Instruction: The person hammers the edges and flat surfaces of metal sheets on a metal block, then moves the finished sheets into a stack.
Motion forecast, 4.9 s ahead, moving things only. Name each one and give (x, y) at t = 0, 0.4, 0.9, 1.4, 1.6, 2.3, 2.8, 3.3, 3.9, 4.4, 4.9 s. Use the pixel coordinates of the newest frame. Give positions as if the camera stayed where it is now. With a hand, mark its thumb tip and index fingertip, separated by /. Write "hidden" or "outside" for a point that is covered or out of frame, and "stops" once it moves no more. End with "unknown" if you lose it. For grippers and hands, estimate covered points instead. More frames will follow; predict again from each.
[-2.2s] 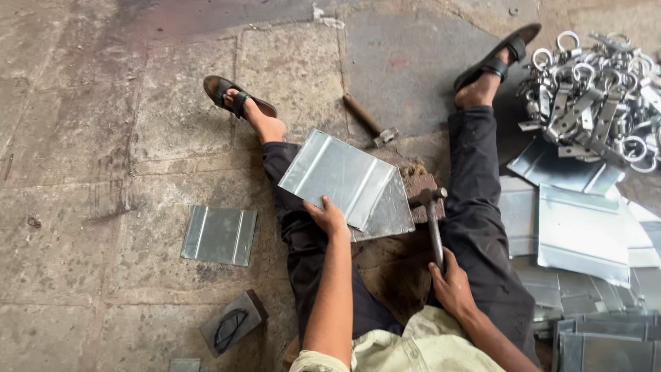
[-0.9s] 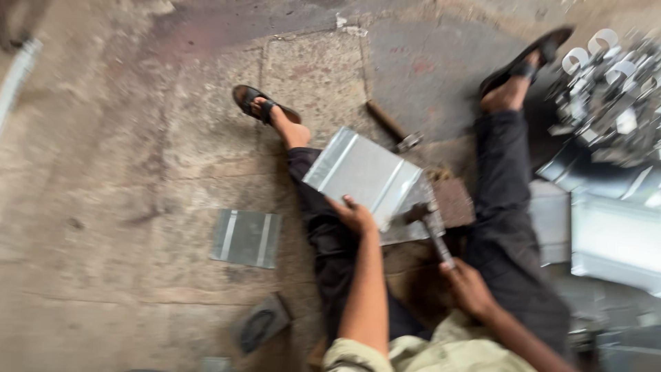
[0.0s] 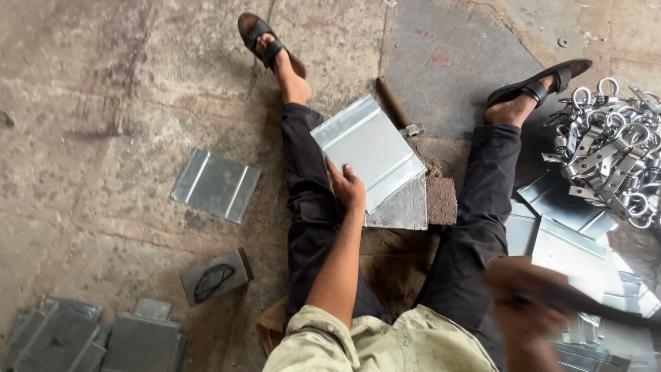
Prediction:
ball-peen hammer with metal handle: (589, 305) (412, 218) (573, 298) outside (526, 258) (486, 256) outside (511, 183) (511, 186) (449, 205) (486, 201)
right hand: (524, 293)/(508, 278) (423, 250)/(423, 252) (506, 282)/(486, 259) (627, 307)/(573, 272) (485, 258)/(469, 251) (501, 257)/(484, 243) outside/(624, 266) (504, 229)/(487, 242) (511, 231)/(493, 244) (463, 233)/(458, 245) (471, 239)/(465, 248)

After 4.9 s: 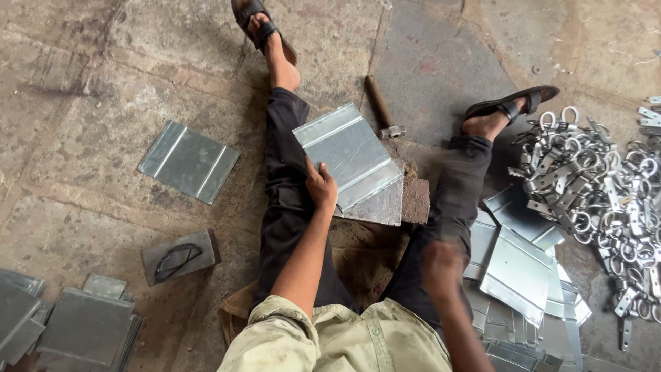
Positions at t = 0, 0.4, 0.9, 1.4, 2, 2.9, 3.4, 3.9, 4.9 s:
ball-peen hammer with metal handle: (452, 207) (555, 213) (464, 194) (403, 216) (393, 221) (502, 195) (396, 225) (431, 247) (417, 227)
right hand: (436, 240)/(430, 249) (506, 258)/(480, 251) (467, 245)/(448, 255) (411, 254)/(409, 257) (398, 258)/(401, 263) (479, 267)/(467, 266) (410, 268)/(405, 275) (410, 278)/(399, 282) (413, 269)/(412, 278)

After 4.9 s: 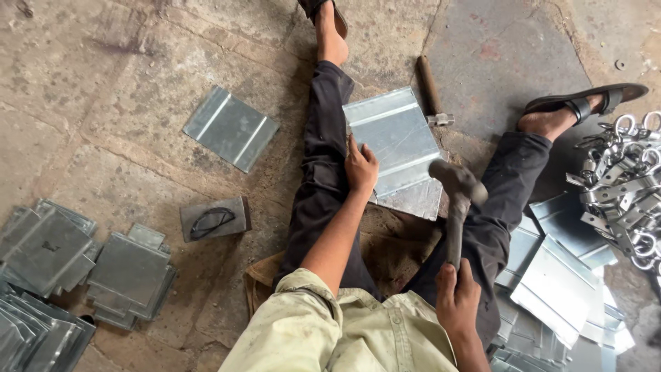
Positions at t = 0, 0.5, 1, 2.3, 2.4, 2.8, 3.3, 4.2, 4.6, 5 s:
ball-peen hammer with metal handle: (455, 222) (444, 224) (443, 214) (460, 230) (460, 224) (462, 232) (463, 228) (473, 238) (468, 242) (468, 234)
ribbed square metal sheet: (393, 142) (392, 145) (385, 146) (267, 130) (236, 123) (218, 134) (218, 134) (212, 142) (216, 111) (399, 178)
left hand: (364, 147)/(351, 135) (359, 148)/(347, 137) (358, 146)/(344, 134) (235, 147)/(237, 152) (205, 142)/(197, 144) (348, 195)/(344, 181) (314, 173)/(309, 163) (207, 172)/(188, 182) (229, 141)/(212, 138) (373, 203)/(388, 192)
right hand: (444, 265)/(441, 273) (440, 258)/(439, 265) (448, 244)/(447, 250) (437, 254)/(443, 262) (442, 255)/(451, 260) (461, 273)/(474, 257) (459, 269)/(473, 255) (467, 264)/(483, 266) (458, 272)/(474, 268) (457, 260)/(476, 251)

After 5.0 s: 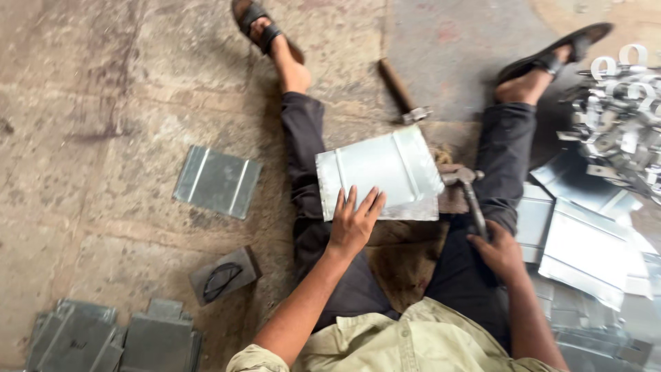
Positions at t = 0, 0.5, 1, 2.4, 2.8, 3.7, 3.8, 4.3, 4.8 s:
ball-peen hammer with metal handle: (474, 207) (466, 211) (428, 203) (437, 175) (462, 170) (459, 195) (457, 192) (471, 207) (466, 204)
ribbed square metal sheet: (379, 174) (372, 175) (366, 180) (367, 183) (369, 179) (367, 181) (366, 171) (371, 155) (385, 149)
left hand: (366, 204)/(377, 189) (334, 184)/(311, 171) (329, 181)/(308, 168) (328, 180)/(312, 169) (327, 179)/(310, 168) (325, 180)/(310, 170) (324, 181)/(309, 170) (355, 185)/(326, 174) (360, 144)/(335, 139)
right hand: (470, 236)/(487, 222) (466, 212)/(457, 207) (433, 219)/(439, 201) (438, 187)/(442, 175) (456, 187)/(460, 176) (453, 209)/(460, 195) (450, 211)/(454, 201) (468, 215)/(465, 210) (462, 215)/(461, 208)

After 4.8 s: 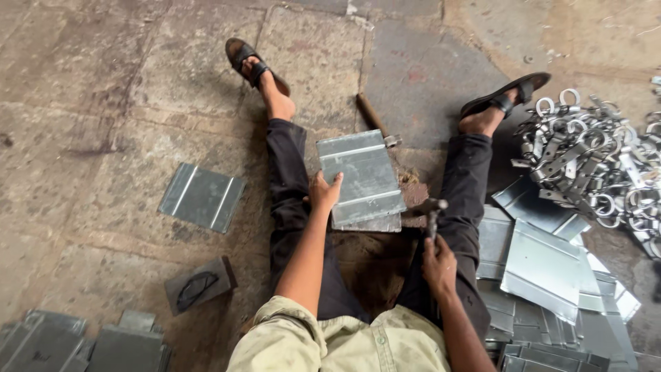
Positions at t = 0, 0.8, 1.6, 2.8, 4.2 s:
ball-peen hammer with metal handle: (432, 229) (412, 227) (401, 223) (379, 228) (372, 241)
ribbed square metal sheet: (360, 178) (357, 179) (362, 174) (360, 175) (184, 200)
left hand: (339, 174)/(318, 169) (342, 176)/(322, 173) (345, 175)/(323, 171) (341, 173)/(323, 171) (282, 227)/(280, 222)
right hand: (428, 238)/(429, 234) (411, 242)/(415, 229) (397, 240)/(404, 227) (378, 242)/(385, 229) (491, 288)/(498, 294)

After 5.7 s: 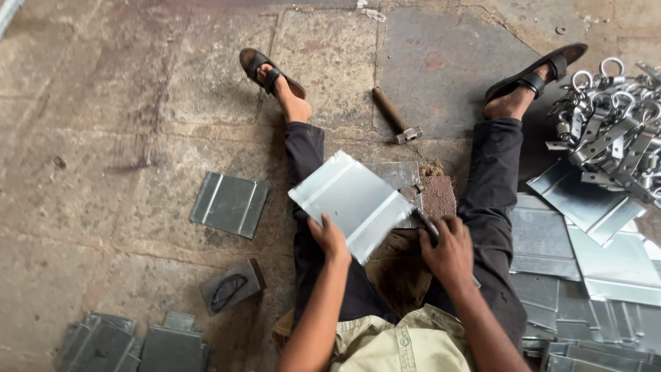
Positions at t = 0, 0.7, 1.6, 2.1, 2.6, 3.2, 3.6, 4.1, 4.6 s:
ball-peen hammer with metal handle: (429, 226) (430, 246) (472, 233) (591, 256) (562, 182) (517, 186) (435, 208) (625, 255) (523, 176)
ribbed square metal sheet: (351, 206) (365, 161) (379, 159) (380, 160) (380, 160) (373, 165) (367, 166) stops
left hand: (325, 213)/(317, 209) (340, 169)/(329, 170) (355, 164)/(343, 165) (355, 165)/(345, 166) (354, 163)/(345, 166) (348, 168)/(338, 171) (344, 173)/(336, 177) stops
right hand: (424, 238)/(432, 224) (421, 259)/(423, 264) (467, 242)/(459, 233) (581, 257)/(545, 232) (533, 227)/(506, 216) (506, 224)/(494, 239) (461, 229)/(452, 237) (554, 250)/(519, 226) (499, 210)/(483, 225)

